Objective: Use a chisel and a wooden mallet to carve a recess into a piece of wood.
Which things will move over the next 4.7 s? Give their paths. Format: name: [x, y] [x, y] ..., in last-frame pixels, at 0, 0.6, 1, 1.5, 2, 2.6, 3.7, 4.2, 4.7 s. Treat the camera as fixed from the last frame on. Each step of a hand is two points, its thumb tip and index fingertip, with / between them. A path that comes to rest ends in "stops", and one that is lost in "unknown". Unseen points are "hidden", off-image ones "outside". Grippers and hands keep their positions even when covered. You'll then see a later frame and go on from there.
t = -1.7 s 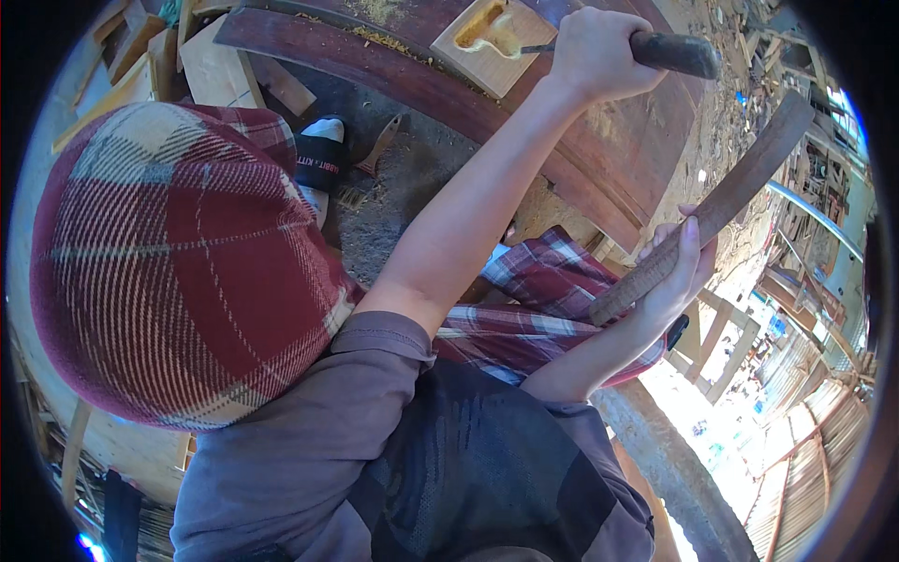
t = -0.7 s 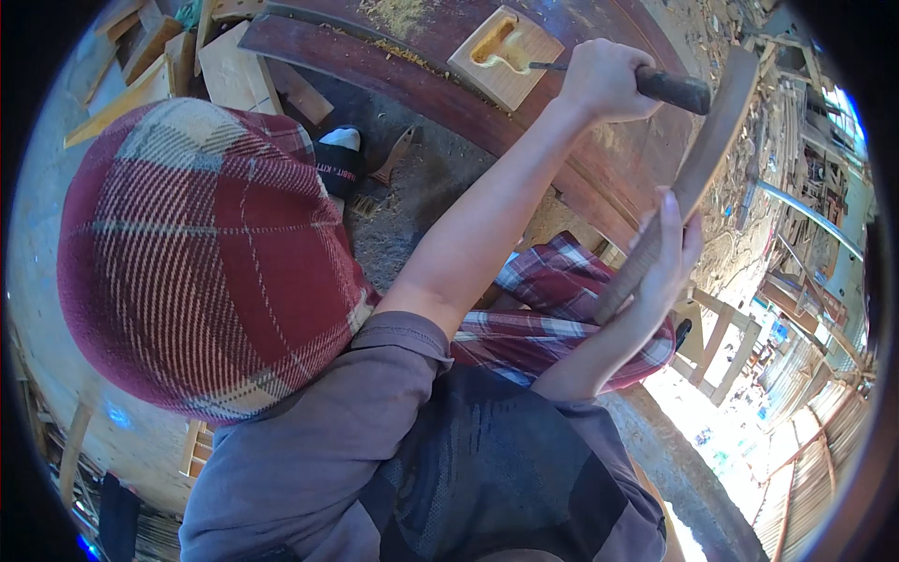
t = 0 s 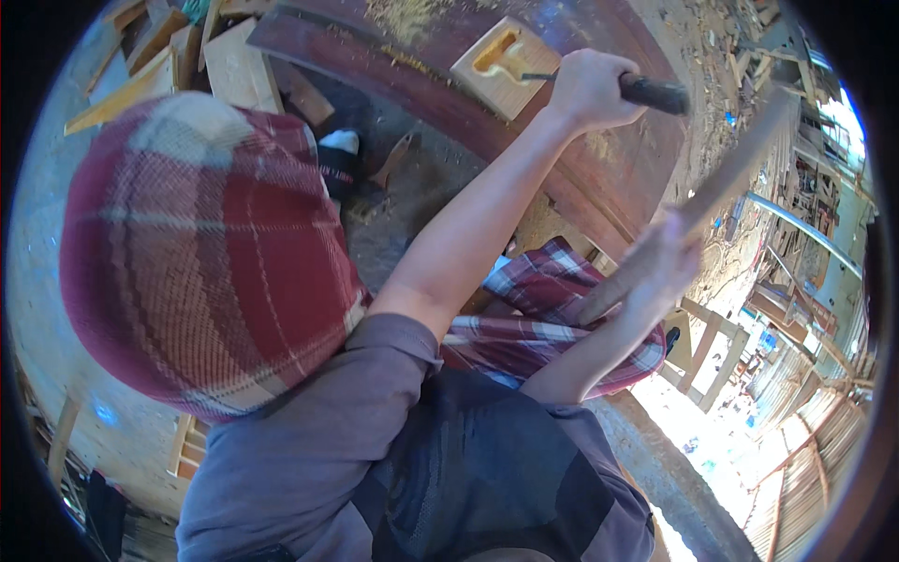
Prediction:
black-handled chisel: [643, 91] [650, 111] [646, 131] [629, 136] [634, 80] [653, 103] [650, 115] [646, 111] [653, 107]
long wooden stick mallet: [694, 214] [693, 231] [669, 236] [644, 211] [659, 217] [687, 221] [670, 228] [642, 209] [646, 206]
left hand: [645, 98]/[630, 90] [642, 121]/[633, 109] [635, 138]/[630, 126] [621, 140]/[614, 123] [641, 99]/[632, 82] [646, 113]/[637, 104] [639, 118]/[630, 106] [631, 117]/[624, 107] [646, 111]/[638, 99]
right hand: [669, 210]/[670, 213] [680, 222]/[666, 221] [650, 221]/[641, 218] [629, 208]/[622, 214] [642, 219]/[632, 224] [684, 216]/[660, 210] [677, 215]/[651, 212] [645, 201]/[629, 205] [639, 199]/[622, 206]

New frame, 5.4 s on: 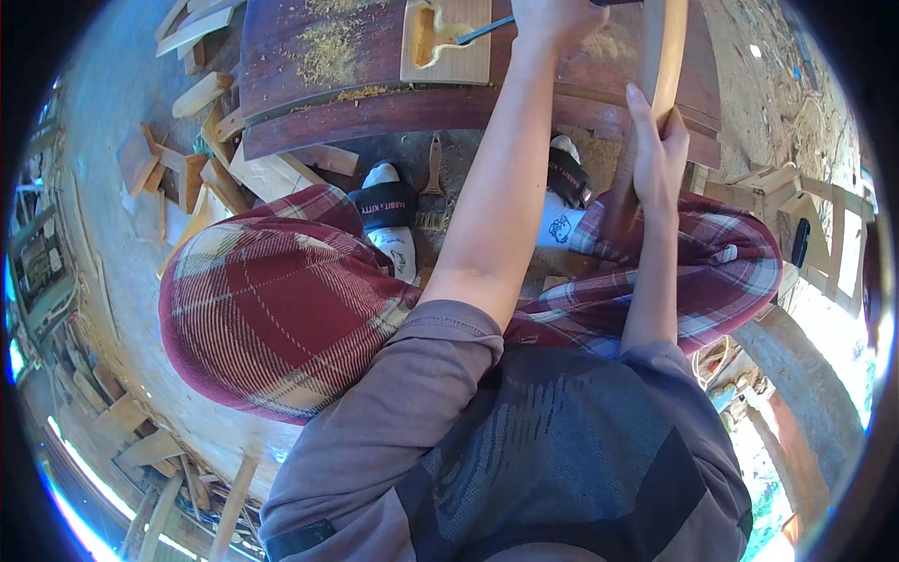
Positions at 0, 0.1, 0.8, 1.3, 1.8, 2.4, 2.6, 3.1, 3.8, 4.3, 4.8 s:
black-handled chisel: [489, 28] [486, 26] outside [618, 18] [601, 23] [596, 31] [607, 18] outside [611, 15] [602, 17] outside
long wooden stick mallet: [652, 98] [679, 94] [704, 113] [714, 112] [660, 103] [652, 93] [703, 113] [721, 115] [694, 112] [651, 104] [702, 115]
left hand: outside [598, 0]/outside outside [616, 26]/[605, 18] [597, 35]/[586, 25] [584, 41]/[571, 29] [595, 31]/[583, 22] [592, 10]/[578, 1] [588, 24]/[583, 21] [577, 29]/[573, 21] [585, 5]/outside
right hand: [632, 89]/[638, 108] [655, 86]/[658, 111] [688, 98]/[683, 109] [691, 95]/[684, 118] [632, 96]/[657, 115] [638, 95]/[653, 112] [690, 101]/[674, 115] [732, 106]/[694, 113] [715, 95]/[675, 103] [652, 92]/[635, 118] [716, 100]/[682, 113]

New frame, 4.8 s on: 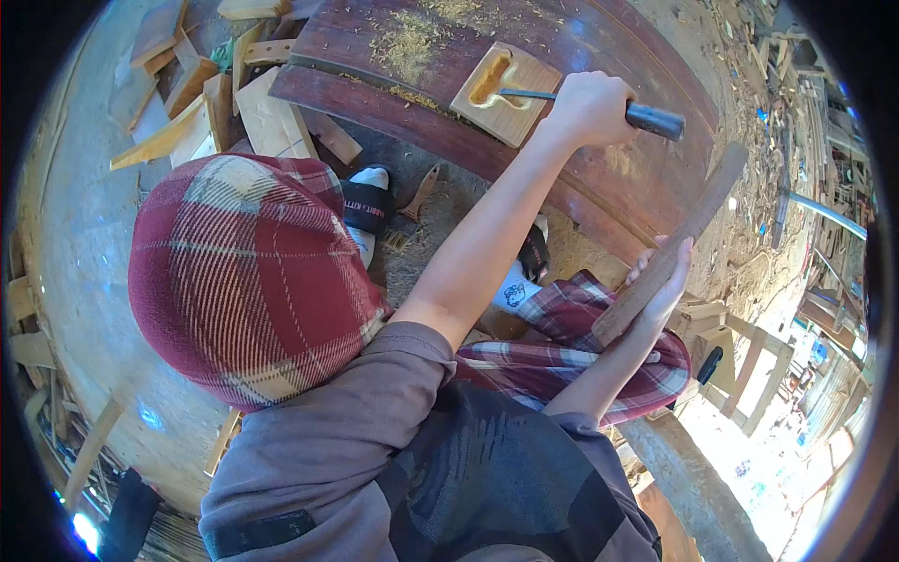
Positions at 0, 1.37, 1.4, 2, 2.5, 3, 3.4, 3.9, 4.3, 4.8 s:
long wooden stick mallet: [676, 249] [654, 220] [662, 228] [637, 222] [669, 238] [678, 248] [690, 249] [642, 224] [646, 226] [668, 245]
left hand: [633, 130]/[627, 116] [617, 134]/[608, 126] [618, 133]/[607, 125] [611, 119]/[605, 114] [639, 121]/[632, 113] [626, 127]/[622, 121] [628, 125]/[621, 117] [625, 127]/[615, 118] [618, 131]/[610, 123] [621, 136]/[613, 127]
right hand: [694, 242]/[659, 241] [667, 214]/[642, 217] [674, 215]/[648, 217] [659, 216]/[633, 220] [682, 232]/[655, 231] [682, 235]/[659, 237] [691, 231]/[666, 234] [639, 216]/[636, 227] [647, 212]/[629, 221] [677, 222]/[654, 228]

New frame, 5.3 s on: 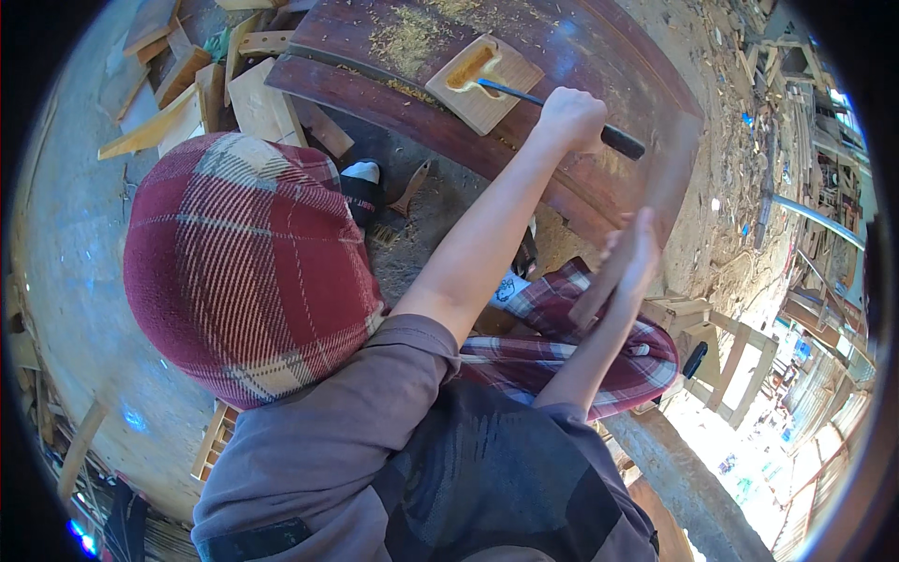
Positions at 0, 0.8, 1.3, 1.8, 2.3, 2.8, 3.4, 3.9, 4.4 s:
black-handled chisel: [617, 139] [623, 139] [613, 134] [616, 125] [622, 120] [622, 115] [616, 120] stops
long wooden stick mallet: [641, 225] [645, 228] [642, 253] [671, 247] [640, 225] [660, 246] [646, 229] [618, 218] [652, 238]
left hand: [593, 138]/[590, 130] [601, 139]/[598, 131] [594, 135]/[593, 122] [596, 130]/[593, 118] [601, 127]/[600, 113] [607, 122]/[600, 111] [599, 125]/[596, 114] stops
right hand: [646, 209]/[626, 218] [651, 221]/[629, 229] [655, 225]/[635, 231] [674, 225]/[647, 224] [640, 214]/[621, 226] [657, 225]/[638, 232] [643, 213]/[629, 225] [620, 208]/[608, 218] [662, 220]/[641, 222]

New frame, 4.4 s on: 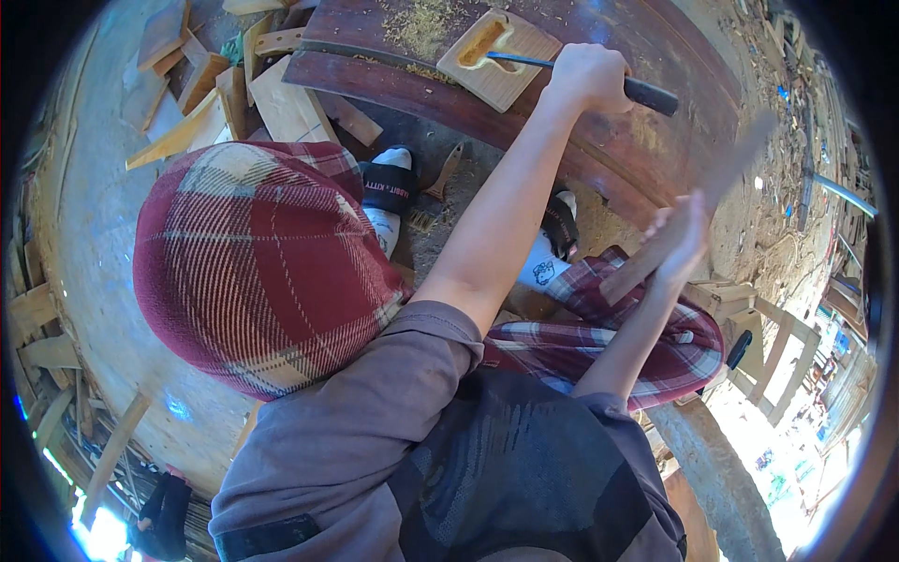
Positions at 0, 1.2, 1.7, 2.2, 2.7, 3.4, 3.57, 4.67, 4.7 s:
black-handled chisel: [642, 93] [648, 90] [638, 101] [636, 94] [631, 65] [471, 12] [465, 11] outside outside
long wooden stick mallet: [691, 215] [671, 198] [664, 193] [676, 196] [687, 208] [652, 179] [653, 182] [663, 188] [663, 188]
square wood block with carved recess: [499, 59] [499, 59] [499, 59] [499, 59] [499, 59] [498, 57] [496, 57] outside outside
left hand: [623, 100]/[620, 86] [625, 90]/[623, 86] [621, 102]/[616, 95] [619, 97]/[615, 86] [624, 77]/[618, 61] [483, 35]/[454, 31] [474, 39]/[449, 31] [468, 1]/outside [467, 1]/outside
right hand: [701, 195]/[679, 198] [673, 189]/[654, 198] [664, 189]/[645, 196] [674, 184]/[659, 192] [691, 191]/[668, 194] [636, 178]/[633, 187] [638, 181]/[636, 190] [649, 185]/[644, 189] [649, 185]/[644, 190]

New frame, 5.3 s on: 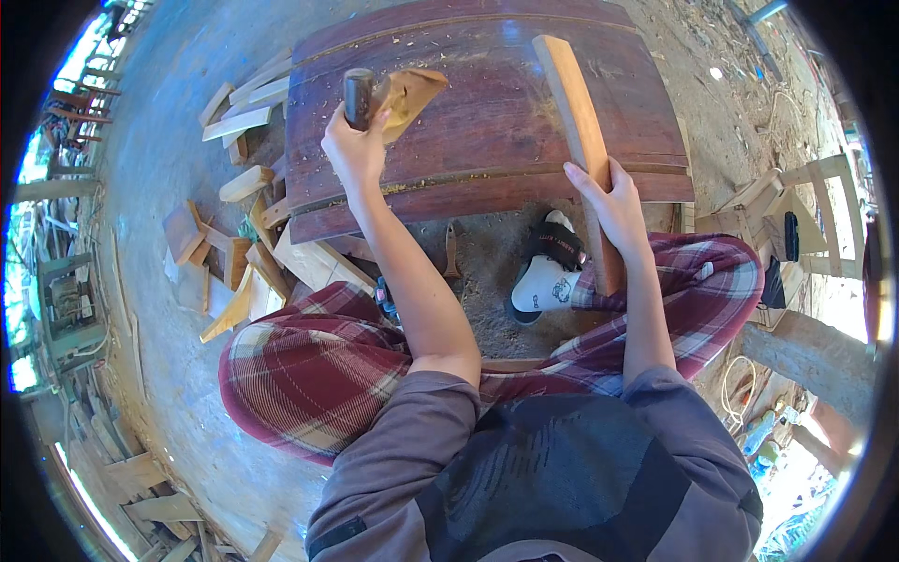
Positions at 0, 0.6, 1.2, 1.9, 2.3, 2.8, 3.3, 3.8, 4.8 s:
black-handled chisel: [358, 103] [416, 120] [430, 63] [588, 114] [560, 97] [527, 86] [560, 106] [552, 104] [542, 85]
long wooden stick mallet: [590, 159] [595, 158] [600, 152] [647, 148] [644, 146] [638, 145] [638, 148] [649, 142] [700, 156]
square wood block with carved recess: [407, 100] [467, 157] stops
left hand: [385, 114]/[365, 102] [442, 143]/[435, 146] [460, 65]/[444, 53] [591, 123]/[575, 108] [575, 98]/[556, 98] [542, 79]/[533, 83] [567, 99]/[552, 105] [557, 100]/[542, 108] [538, 72]/[525, 88]
right hand: [568, 170]/[587, 172] [572, 164]/[591, 171] [573, 164]/[597, 171] [625, 147]/[638, 162] [622, 149]/[634, 162] [617, 147]/[630, 155] [623, 147]/[631, 159] [634, 148]/[632, 151] [681, 178]/[673, 151]

